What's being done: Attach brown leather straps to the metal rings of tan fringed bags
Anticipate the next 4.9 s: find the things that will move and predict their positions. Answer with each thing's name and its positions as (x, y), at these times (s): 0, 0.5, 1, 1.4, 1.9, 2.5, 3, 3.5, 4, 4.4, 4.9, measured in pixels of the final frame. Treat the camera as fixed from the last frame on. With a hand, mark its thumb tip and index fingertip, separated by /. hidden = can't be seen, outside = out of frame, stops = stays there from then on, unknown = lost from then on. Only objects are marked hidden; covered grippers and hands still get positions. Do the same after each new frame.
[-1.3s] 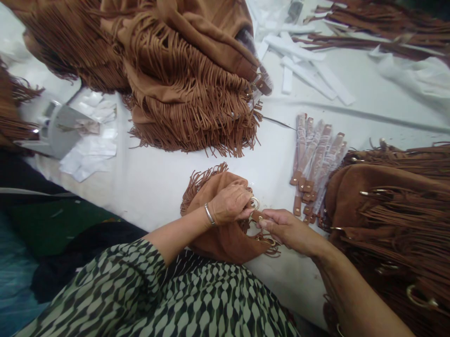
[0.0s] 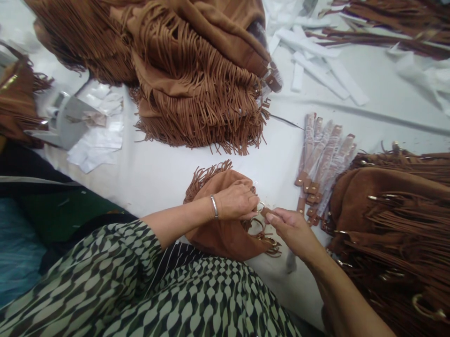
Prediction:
tan fringed suede bag: (222, 219) (220, 214) (219, 218) (220, 216) (216, 217) (218, 203) (218, 203) (218, 203) (220, 204) (218, 202) (208, 250)
plastic-wrapped brown leather strap: (285, 240) (304, 237) (300, 218) (332, 243) (286, 245) (313, 244) (315, 235) (329, 240) (355, 260) (306, 234) (301, 322)
left hand: (257, 216)/(251, 206) (264, 219)/(256, 210) (265, 220)/(262, 209) (274, 201)/(267, 200) (267, 201)/(265, 198) (269, 278)/(262, 291) (298, 273)/(288, 279) (322, 257)/(328, 280) (283, 252)/(278, 244) (268, 253)/(264, 244) (260, 315)/(263, 269)
right hand: (266, 214)/(268, 225) (275, 223)/(278, 228) (280, 216)/(281, 220) (281, 227)/(286, 210) (288, 257)/(293, 252) (327, 222)/(317, 238) unknown

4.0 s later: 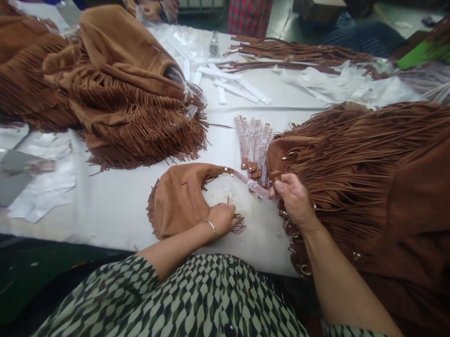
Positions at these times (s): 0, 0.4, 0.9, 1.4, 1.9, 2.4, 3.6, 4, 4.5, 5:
tan fringed suede bag: (183, 201) (180, 199) (164, 227) (150, 230) (142, 235) (144, 230) (146, 222) (146, 222) (151, 223) (157, 226)
plastic-wrapped brown leather strap: (259, 190) (239, 192) (212, 226) (190, 253) (182, 275) (192, 262) (200, 239) (197, 244) (194, 228) (199, 228)
left hand: (238, 217)/(235, 213) (223, 220)/(220, 215) (175, 224)/(187, 208) (167, 237)/(182, 220) (180, 253)/(179, 239) (187, 250)/(181, 238) (193, 273)/(185, 251) (194, 254)/(185, 242) (167, 242)/(171, 243) (184, 233)/(184, 263)
right hand: (272, 183)/(274, 184) (244, 204)/(245, 206) (201, 202)/(203, 212) (188, 220)/(192, 230) (175, 236)/(181, 247) (187, 230)/(193, 239) (193, 231)/(204, 246) (184, 242)/(196, 244) (187, 241)/(191, 243) (188, 237)/(193, 240)

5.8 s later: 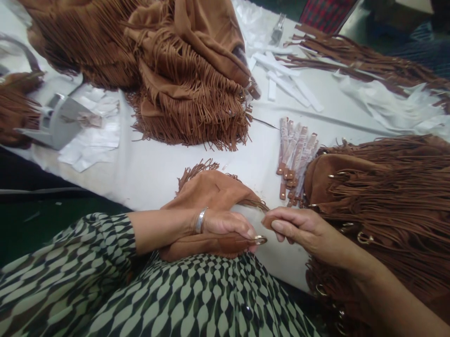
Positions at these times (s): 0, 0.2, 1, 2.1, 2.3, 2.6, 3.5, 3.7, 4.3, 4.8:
tan fringed suede bag: (209, 212) (208, 209) (200, 206) (199, 204) (198, 204) (197, 204) (198, 203) (198, 203) (202, 205) (205, 200)
plastic-wrapped brown leather strap: (276, 221) (288, 228) (296, 237) (296, 224) (295, 224) (294, 224) (294, 226) (293, 228) (285, 215) (273, 239)
left hand: (254, 239)/(253, 252) (255, 240)/(248, 245) (254, 244)/(244, 235) (254, 235)/(240, 242) (254, 235)/(241, 243) (251, 236)/(242, 237) (253, 237)/(243, 232) (253, 237)/(243, 234) (248, 253)/(244, 248) (249, 223)/(243, 226)
right hand: (275, 221)/(270, 230) (285, 217)/(280, 226) (277, 272)/(270, 261) (265, 249)/(258, 245) (266, 250)/(259, 244) (263, 248)/(256, 242) (263, 242)/(259, 236) (263, 243)/(259, 238) (270, 223)/(270, 220) (266, 218)/(259, 223)

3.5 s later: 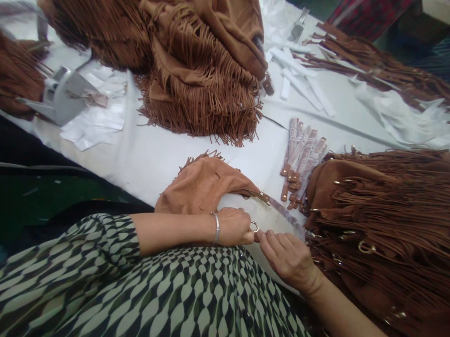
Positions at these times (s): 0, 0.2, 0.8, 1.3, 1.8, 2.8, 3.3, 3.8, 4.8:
tan fringed suede bag: (200, 195) (200, 195) (204, 197) (208, 192) (209, 192) (212, 191) (211, 191) (208, 191) (198, 192)
plastic-wrapped brown leather strap: (297, 227) (296, 229) (288, 215) (274, 238) (274, 242) (276, 246) (279, 234) (278, 222) (281, 220)
left hand: (253, 234)/(242, 229) (253, 234)/(242, 231) (247, 249)/(242, 245) (251, 220)/(245, 222) (245, 223)/(242, 222) (239, 215)/(244, 225) (240, 222)/(245, 229) (243, 233)/(243, 237) (241, 230)/(236, 227)
right hand: (263, 240)/(259, 234) (263, 242)/(260, 236) (272, 222)/(272, 219) (269, 217)/(260, 221) (260, 235)/(254, 247) (264, 221)/(254, 235) (265, 213)/(257, 226) (255, 233)/(257, 238) (262, 238)/(252, 227)

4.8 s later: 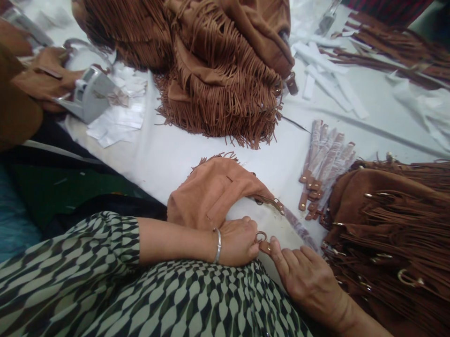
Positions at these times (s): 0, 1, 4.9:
left hand: (258, 242)/(252, 238) (259, 250)/(253, 246) (240, 164)/(239, 165)

